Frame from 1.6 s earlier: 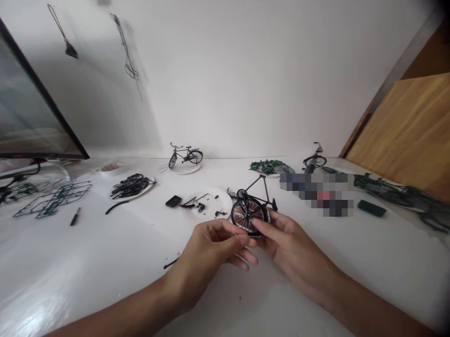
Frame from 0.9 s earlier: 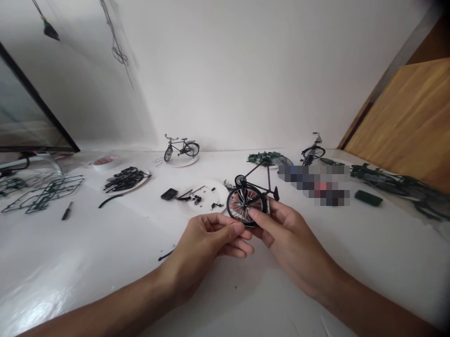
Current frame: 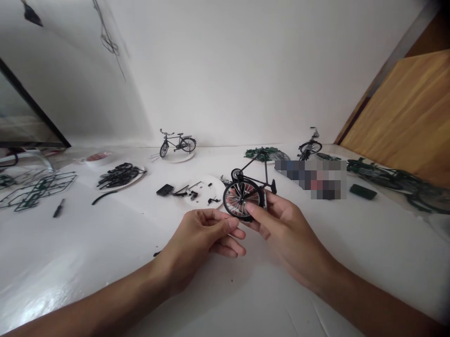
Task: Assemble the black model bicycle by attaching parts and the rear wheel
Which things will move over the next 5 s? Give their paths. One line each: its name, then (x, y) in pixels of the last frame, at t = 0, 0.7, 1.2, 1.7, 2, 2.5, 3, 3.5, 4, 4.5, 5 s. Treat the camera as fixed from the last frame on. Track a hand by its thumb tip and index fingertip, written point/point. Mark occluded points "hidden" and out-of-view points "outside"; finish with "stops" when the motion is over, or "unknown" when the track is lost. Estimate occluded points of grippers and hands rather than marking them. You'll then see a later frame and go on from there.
black model bicycle frame with rear wheel: (249, 191) (250, 190) (249, 190) (249, 192) (250, 192) (249, 192) (248, 192) (247, 194) (244, 199) (244, 200) (247, 200)
thin silver wire stay: (241, 220) (239, 218) (238, 222) (238, 220) (239, 220) (239, 221) (239, 221) (240, 221) (240, 219) (241, 222) (248, 243)
left hand: (241, 216)/(240, 227) (239, 216)/(232, 231) (246, 226)/(245, 249) (245, 222)/(246, 248) (244, 222)/(245, 247) (246, 223)/(246, 250) (245, 223)/(245, 249) (242, 220)/(241, 243) (240, 213)/(222, 236) (237, 215)/(214, 226) (253, 261)/(237, 237)
right hand: (248, 200)/(240, 196) (247, 199)/(242, 193) (246, 200)/(243, 196) (247, 199)/(244, 196) (248, 199)/(244, 194) (246, 200)/(244, 195) (246, 202)/(245, 198) (244, 203)/(241, 198) (243, 203)/(238, 206) (242, 203)/(235, 207) (244, 201)/(236, 202)

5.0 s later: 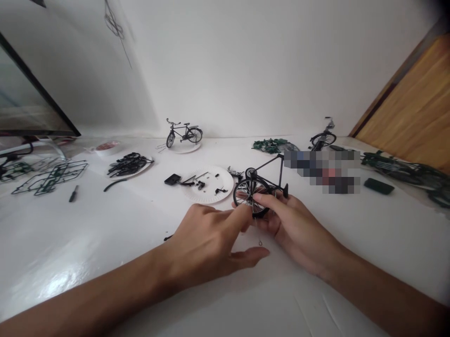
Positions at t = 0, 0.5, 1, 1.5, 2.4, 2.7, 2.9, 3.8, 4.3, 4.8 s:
black model bicycle frame with rear wheel: (257, 189) (254, 191) (253, 195) (248, 199) (247, 201) (249, 196) (253, 194) (254, 187) stops
thin silver wire stay: (257, 231) (249, 222) (250, 216) hidden hidden (251, 218) (251, 211) (252, 202) (250, 203) hidden
left hand: (262, 249)/(246, 225) (247, 238)/(239, 240) (228, 211)/(229, 221) (239, 225)/(236, 234) (243, 229)/(239, 237) (234, 215)/(237, 216) (214, 186)/(216, 187) (205, 190)/(205, 194) (203, 191)/(208, 191) (241, 207)/(240, 198)
right hand: (253, 190)/(246, 191) (250, 193)/(244, 196) (249, 197)/(247, 201) (245, 205)/(244, 207) (242, 208)/(248, 214) (247, 199)/(246, 206) (249, 196)/(247, 198) (252, 188)/(247, 193) (249, 193)/(246, 196) (247, 199)/(243, 193)

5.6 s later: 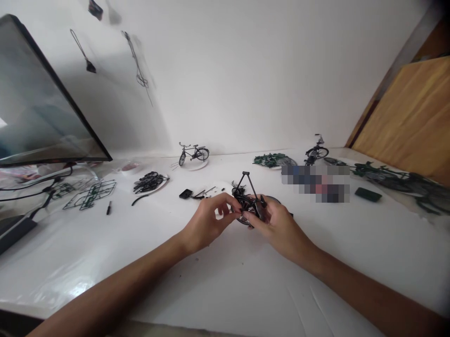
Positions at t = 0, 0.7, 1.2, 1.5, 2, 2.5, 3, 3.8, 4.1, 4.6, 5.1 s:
left hand: (238, 213)/(240, 211) (239, 214)/(238, 211) (238, 212)/(238, 210) (241, 212)/(242, 208) (241, 213)/(239, 193) (243, 216)/(244, 198) (242, 215)/(241, 205) (244, 219)/(247, 214) (247, 227)/(251, 217) (243, 217)/(246, 216) (244, 220)/(247, 216)
right hand: (245, 211)/(243, 203) (245, 212)/(242, 203) (245, 211)/(243, 207) (243, 209)/(240, 207) (244, 210)/(239, 209) stops

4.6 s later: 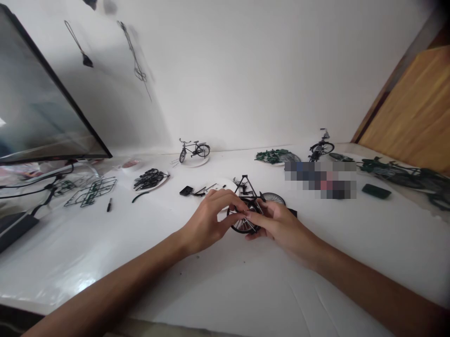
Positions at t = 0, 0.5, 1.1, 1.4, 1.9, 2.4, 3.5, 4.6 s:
left hand: (245, 215)/(248, 214) (246, 218)/(249, 214) (249, 223)/(251, 218) (247, 219)/(252, 214) (246, 220)/(254, 220) (245, 221)/(251, 216) (244, 215)/(243, 208) (243, 214)/(241, 215)
right hand: (244, 209)/(241, 207) (245, 209)/(240, 208) (246, 209)/(240, 213) (246, 209)/(239, 212) (246, 210)/(241, 214) (246, 210)/(240, 212) (244, 220)/(238, 211) (244, 221)/(239, 215)

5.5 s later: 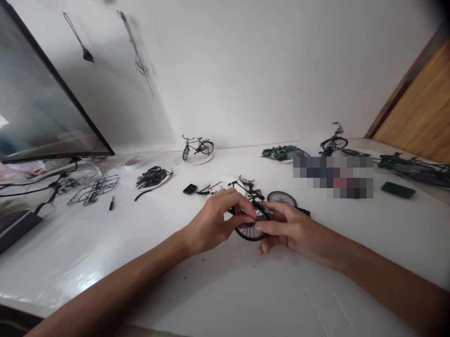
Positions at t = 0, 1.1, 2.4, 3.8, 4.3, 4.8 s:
right hand: (256, 223)/(247, 213) (259, 226)/(245, 213) (262, 216)/(250, 211) (255, 211)/(247, 194) stops

